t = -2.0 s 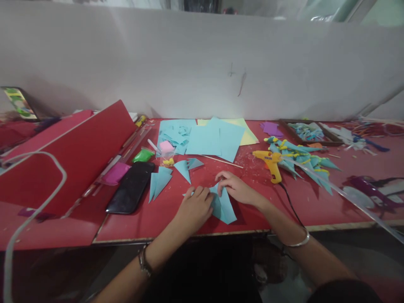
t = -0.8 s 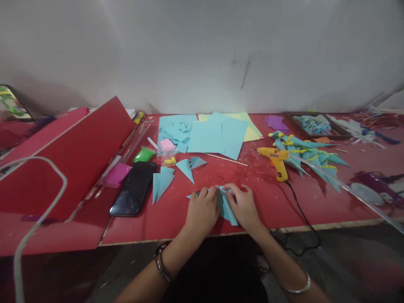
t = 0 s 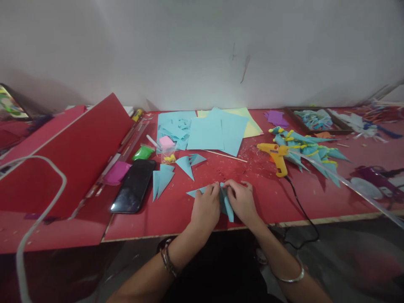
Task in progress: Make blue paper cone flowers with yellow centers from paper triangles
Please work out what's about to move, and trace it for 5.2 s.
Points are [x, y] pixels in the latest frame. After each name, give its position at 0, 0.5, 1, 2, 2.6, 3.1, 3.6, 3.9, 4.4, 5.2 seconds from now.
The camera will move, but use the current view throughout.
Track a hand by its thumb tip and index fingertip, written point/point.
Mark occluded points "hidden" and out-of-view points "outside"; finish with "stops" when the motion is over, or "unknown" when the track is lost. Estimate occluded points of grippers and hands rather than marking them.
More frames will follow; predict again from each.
blue paper sheet folded into a triangle: [211, 195] [210, 193] [210, 193] [212, 195] [218, 201] [212, 199] [209, 191] [209, 198] [220, 211] [220, 210]
blue paper strip: [228, 205] [228, 203] [229, 201] [242, 207] [249, 200] [182, 148] [175, 129] stops
left hand: [216, 199]/[220, 187] [215, 201]/[219, 187] [217, 208]/[221, 191] [220, 212]/[228, 196] [224, 204]/[225, 190] [179, 150]/[177, 157] [171, 132]/[170, 122] [193, 190]/[214, 184] [209, 242]/[218, 209] [219, 235]/[219, 202]
right hand: [229, 187]/[222, 189] [228, 191]/[223, 186] [228, 196]/[226, 188] [246, 206]/[237, 206] [249, 195]/[242, 194] [216, 192]/[213, 179] [221, 196]/[213, 180] [226, 198]/[213, 195] [227, 206]/[227, 211] [228, 209]/[219, 199]

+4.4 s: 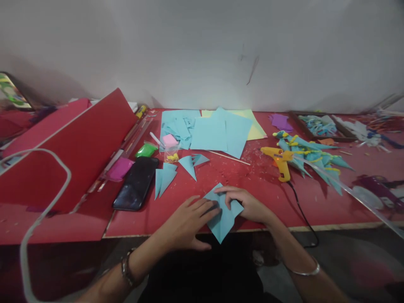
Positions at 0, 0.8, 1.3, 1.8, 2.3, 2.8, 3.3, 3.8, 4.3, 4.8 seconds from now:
blue paper sheet folded into a triangle: [222, 213] [222, 212] [222, 214] [219, 211] [220, 211] [220, 211] [221, 213] [219, 197] stops
left hand: [211, 243]/[221, 211] [221, 237]/[222, 204] [217, 194]/[216, 197] [186, 136]/[186, 137] [175, 125]/[174, 129] [197, 151]/[201, 151] [211, 234]/[221, 212] [207, 205]/[205, 207] [206, 201]/[201, 209] [205, 200]/[201, 206]
right hand: [230, 209]/[230, 213] [231, 212]/[222, 201] [231, 210]/[224, 202] [231, 209]/[223, 202] [230, 208]/[222, 203] [230, 209]/[221, 202] [234, 233]/[223, 210] [229, 201]/[232, 208] [227, 194]/[231, 202] [226, 192]/[230, 201]

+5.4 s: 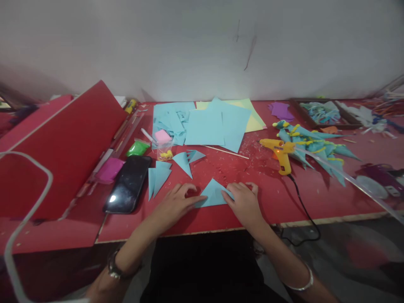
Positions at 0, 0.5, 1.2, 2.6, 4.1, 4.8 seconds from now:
blue paper sheet folded into a triangle: [213, 194] [214, 191] [215, 194] [213, 201] [205, 191] [203, 186]
left hand: [194, 203]/[207, 199] [190, 204]/[207, 198] [192, 204]/[207, 198] [200, 208]/[202, 208] [185, 203]/[186, 207] [200, 196]/[198, 201]
right hand: [224, 189]/[228, 195] [212, 209]/[199, 204] [236, 210]/[222, 205] [224, 201]/[221, 193] [223, 198]/[221, 200] [221, 194]/[223, 182]

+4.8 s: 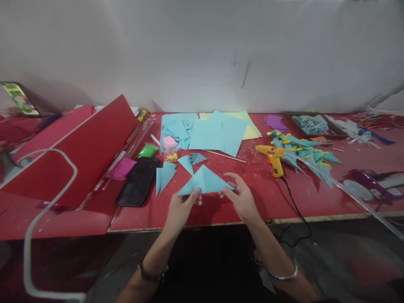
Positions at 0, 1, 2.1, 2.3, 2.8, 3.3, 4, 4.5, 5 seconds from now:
blue paper sheet folded into a triangle: [205, 182] [216, 187] [203, 197] [202, 197] [204, 194] [206, 187] [211, 197] [211, 194] [212, 192]
left hand: [202, 189]/[200, 196] [210, 195]/[210, 198] [213, 199]/[205, 207] [211, 196]/[205, 204] [210, 195]/[205, 201] [206, 197]/[200, 204] [210, 200]/[203, 211] [210, 198]/[206, 212] [211, 198]/[208, 212]
right hand: [220, 188]/[222, 179] [213, 197]/[211, 198] [214, 194]/[216, 196] [214, 193]/[218, 194] [216, 192]/[219, 188] [220, 190]/[217, 186] [211, 195]/[216, 202] [214, 193]/[221, 207] [213, 192]/[218, 205]

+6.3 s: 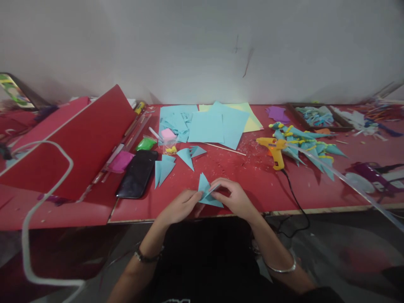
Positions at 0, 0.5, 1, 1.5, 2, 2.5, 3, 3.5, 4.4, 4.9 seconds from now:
blue paper sheet folded into a triangle: [207, 192] [211, 190] [213, 188] [213, 185] [215, 184] [212, 185] [211, 190] [210, 193] [208, 195] [210, 185]
left hand: [205, 191]/[199, 213] [209, 192]/[205, 205] [208, 188]/[207, 206] [206, 188]/[208, 205] [215, 193]/[212, 206] [213, 194]/[213, 205] [210, 192]/[208, 201] [208, 189]/[204, 199] [202, 181]/[201, 195] [209, 189]/[207, 198]
right hand: [211, 194]/[210, 194] [211, 188]/[215, 186] [218, 187]/[217, 182] [215, 192]/[214, 195] [214, 188]/[220, 184] [213, 189]/[214, 200] [210, 195]/[218, 208] [206, 201]/[218, 209] [209, 197]/[213, 210] [214, 188]/[216, 206]

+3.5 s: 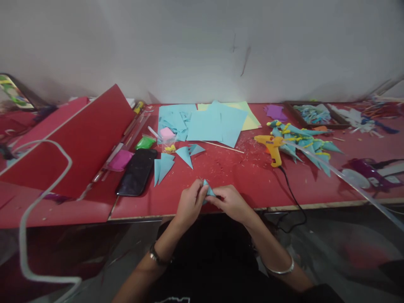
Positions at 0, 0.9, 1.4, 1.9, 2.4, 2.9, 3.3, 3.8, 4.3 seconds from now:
blue paper sheet folded into a triangle: [208, 189] [206, 191] [208, 182] [202, 185] [197, 182] [191, 172] [188, 171] [192, 161] [192, 143]
pleated blue paper cone: [196, 149] [196, 149] [196, 149] [196, 149] [196, 149] [196, 149] [204, 148] [208, 163] [215, 180]
folded blue paper cone: [184, 155] [184, 155] [184, 155] [184, 155] [184, 155] [184, 155] [184, 155] [184, 155] [195, 154]
left hand: [206, 186]/[203, 196] [200, 178]/[199, 191] [207, 186]/[205, 194] [201, 183]/[197, 193] [196, 175]/[196, 185] [194, 174]/[193, 178] [192, 174]/[192, 175] [194, 165]/[196, 168] [192, 145]/[191, 146]
right hand: [204, 198]/[216, 206] [206, 193]/[211, 206] [212, 185]/[214, 203] [205, 186]/[211, 202] [201, 182]/[208, 197] [199, 150]/[191, 142] [206, 146]/[204, 147] [214, 162]/[211, 154] [212, 148]/[211, 145]

